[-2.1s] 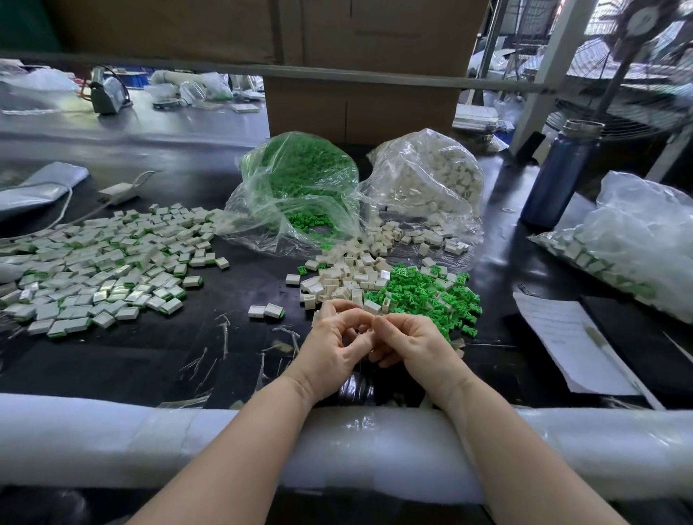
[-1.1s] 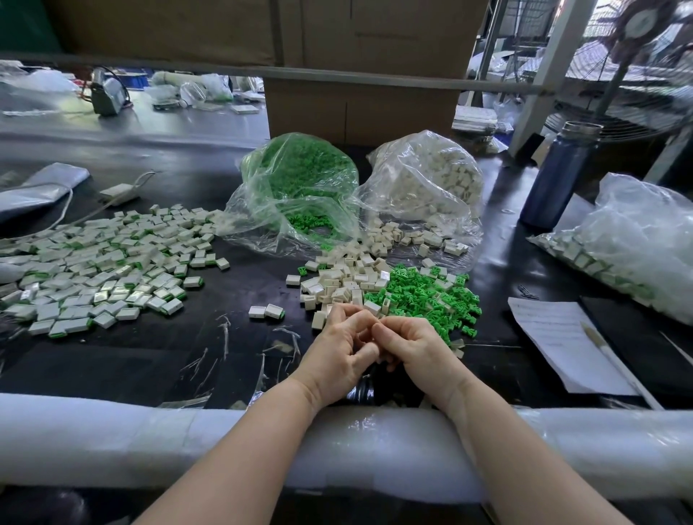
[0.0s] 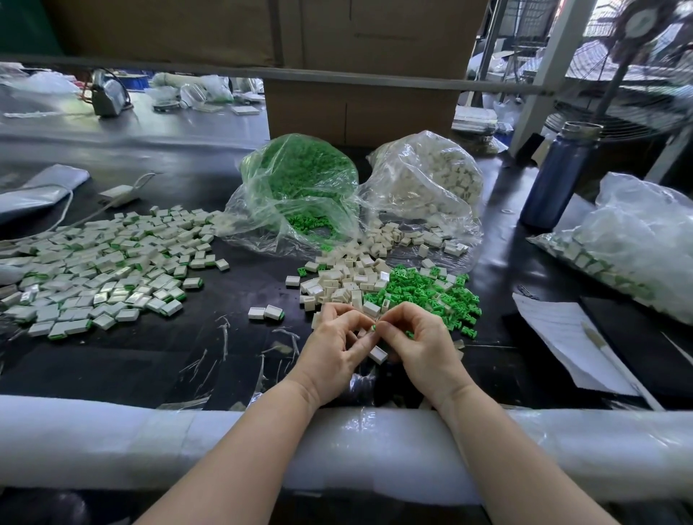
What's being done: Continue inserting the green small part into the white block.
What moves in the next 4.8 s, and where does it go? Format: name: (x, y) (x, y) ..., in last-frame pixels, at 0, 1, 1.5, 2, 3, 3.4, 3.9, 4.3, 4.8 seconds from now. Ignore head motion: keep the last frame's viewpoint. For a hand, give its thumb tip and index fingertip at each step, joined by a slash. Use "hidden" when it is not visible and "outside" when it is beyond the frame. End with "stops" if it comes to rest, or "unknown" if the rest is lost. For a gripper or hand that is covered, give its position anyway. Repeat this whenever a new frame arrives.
small white block: (369, 327) (309, 315) (281, 309) stops
small white block: (378, 354) (378, 354) (378, 354) (375, 355) (368, 335) (369, 343) (372, 342) (370, 333) (370, 341)
small green plastic insert: (375, 326) (316, 315) (289, 310) stops
left hand: (382, 330)/(381, 331) (305, 311)/(283, 300) (369, 333)/(376, 319) (385, 351)/(382, 342) (369, 334)/(372, 328) (370, 340)/(378, 338) (375, 340)/(379, 337) (371, 323)/(376, 334) (372, 337)/(378, 340)
right hand: (373, 325)/(375, 329) (411, 310)/(409, 314) (404, 336)/(399, 335) (394, 320)/(394, 320) (374, 334)/(370, 330) (375, 344)/(377, 337) (373, 340)/(378, 335) (377, 325)/(376, 328) (374, 330)/(376, 339)

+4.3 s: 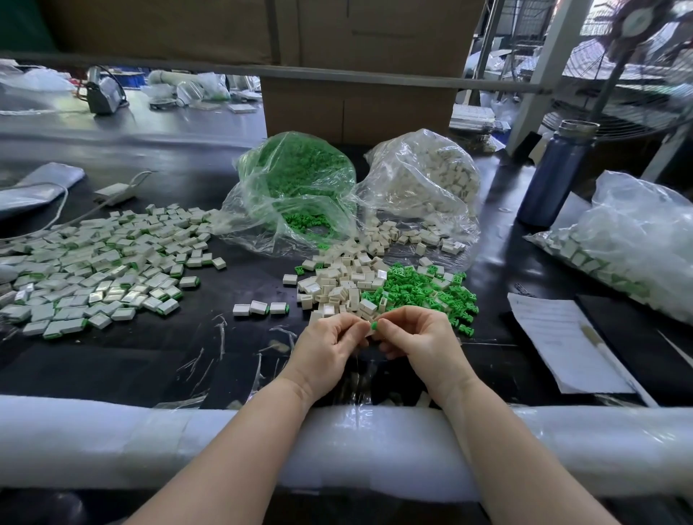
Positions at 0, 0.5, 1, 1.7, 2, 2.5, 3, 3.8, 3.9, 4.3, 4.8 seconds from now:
left hand: (368, 321)/(373, 332) (370, 335)/(375, 338) (377, 342)/(376, 325) (368, 333)/(376, 331) (372, 331)/(381, 329) (372, 334)/(377, 333) (374, 332)/(378, 327) (379, 338)/(384, 331) (375, 334)/(381, 329) (376, 339)/(385, 331) (376, 346)/(385, 340)
right hand: (374, 323)/(373, 326) (371, 329)/(373, 338) (374, 326)/(374, 324) (369, 332)/(374, 340) (371, 323)/(377, 330) (366, 329)/(372, 330) (369, 312)/(360, 331) (362, 323)/(355, 334) (363, 322)/(354, 334) (361, 327)/(357, 335) (365, 332)/(355, 337)

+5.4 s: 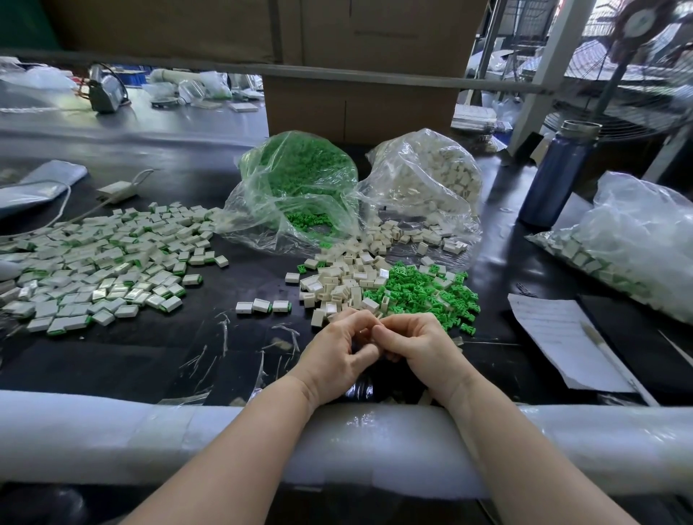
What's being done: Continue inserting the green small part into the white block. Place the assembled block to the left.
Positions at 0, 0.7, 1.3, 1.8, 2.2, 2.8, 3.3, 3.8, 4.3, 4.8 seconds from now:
left hand: (377, 345)/(385, 340) (377, 348)/(386, 342) (378, 347)/(386, 341) (378, 347)/(387, 341) (379, 345)/(384, 341) (382, 347)/(389, 340) (376, 327)/(382, 322) (366, 322)/(370, 309) (293, 309)/(289, 297) (318, 308)/(304, 305)
right hand: (367, 330)/(360, 336) (369, 332)/(361, 338) (369, 331)/(361, 337) (370, 331)/(363, 340) (368, 327)/(361, 335) (369, 330)/(364, 340) (374, 323)/(373, 321) (376, 317)/(379, 320) (391, 310)/(397, 317) (409, 310)/(412, 315)

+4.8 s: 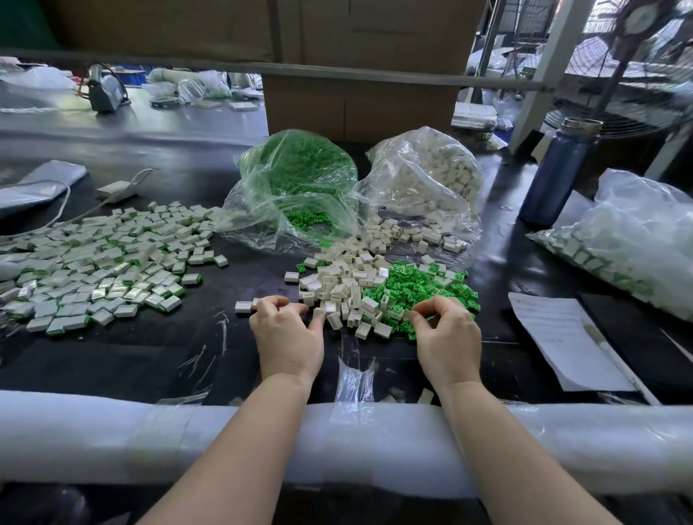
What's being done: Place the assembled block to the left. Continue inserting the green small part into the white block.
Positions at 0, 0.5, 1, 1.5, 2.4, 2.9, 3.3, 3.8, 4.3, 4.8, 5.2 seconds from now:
small white block: (318, 314) (320, 315) (320, 315) (360, 323) (367, 337) (368, 344) (365, 328) (367, 339) (365, 331) (371, 326) (372, 339)
small green plastic insert: hidden hidden hidden (385, 312) (375, 331) (375, 340) (374, 325) (374, 337) (375, 329) (375, 321) hidden
left hand: (317, 307)/(303, 304) (321, 308)/(310, 305) (320, 311)/(312, 309) (376, 326)/(378, 322) (368, 331)/(376, 327) (369, 338)/(375, 333) (362, 325)/(371, 322) (365, 333)/(374, 333) (372, 338)/(376, 317) (370, 324)/(379, 328) (373, 335)/(379, 337)
right hand: (408, 309)/(411, 314) (394, 306)/(395, 288) (403, 307)/(405, 307) (392, 310)/(383, 308) (377, 332)/(376, 326) (375, 340)/(375, 335) (373, 320)/(373, 333) (372, 333)/(378, 343) (372, 321)/(374, 328) (376, 318)/(375, 324) (371, 329)/(377, 339)

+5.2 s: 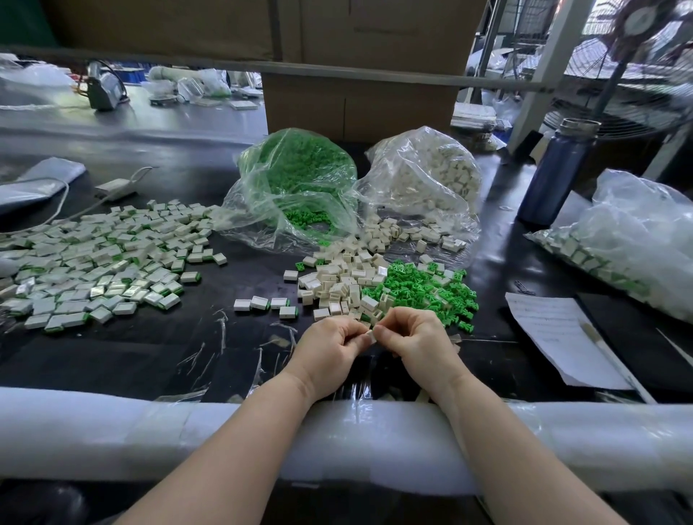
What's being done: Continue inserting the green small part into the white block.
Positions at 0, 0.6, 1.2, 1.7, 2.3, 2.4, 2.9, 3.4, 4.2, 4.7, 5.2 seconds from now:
small white block: (370, 337) (364, 327) hidden hidden hidden hidden (368, 324) (370, 321) (370, 361) stops
left hand: (372, 333)/(377, 336) (374, 327)/(381, 323) (378, 332)/(384, 326) (379, 334)/(387, 326) (376, 340)/(385, 338) (374, 338)/(384, 336) (373, 325)/(376, 321) (371, 322)/(377, 312) (381, 348)/(384, 344) (370, 330)/(376, 323) (372, 327)/(378, 319)
right hand: (370, 327)/(376, 337) (366, 328)/(373, 329) (365, 318)/(357, 333) (363, 324)/(357, 331) (366, 324)/(360, 335) (365, 324)/(359, 333) (374, 320)/(371, 317) (366, 327)/(367, 320) (390, 314)/(384, 313) (392, 319)/(389, 313) (389, 320)/(389, 317)

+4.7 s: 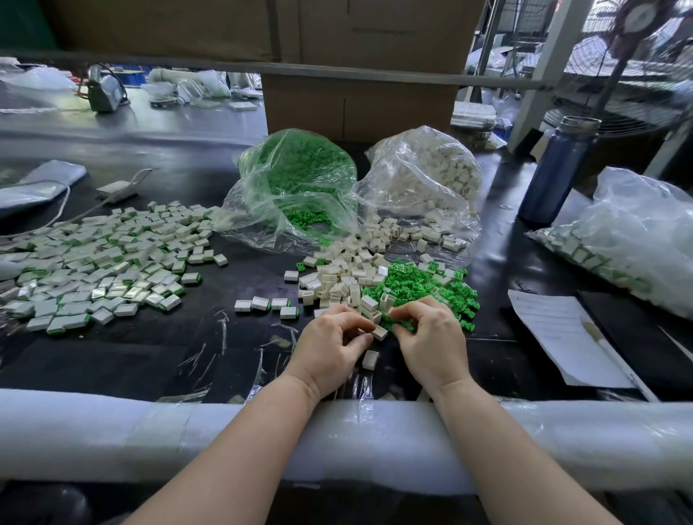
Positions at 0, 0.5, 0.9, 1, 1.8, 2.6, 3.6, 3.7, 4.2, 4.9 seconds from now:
small white block: (379, 332) (376, 337) (369, 339) (368, 335) (367, 322) (368, 328) (369, 341) (369, 341) (370, 341) (368, 330)
small green plastic insert: hidden hidden hidden hidden (382, 312) (375, 323) (376, 334) (377, 334) (375, 330) (374, 324)
right hand: (392, 319)/(390, 313) (389, 319)/(390, 317) (383, 322)/(388, 316) (384, 321)/(390, 316) (379, 317)/(379, 306) (373, 324)/(375, 322) (373, 343)/(379, 331) (373, 343)/(380, 331) (372, 338)/(380, 329) (374, 320)/(373, 328)

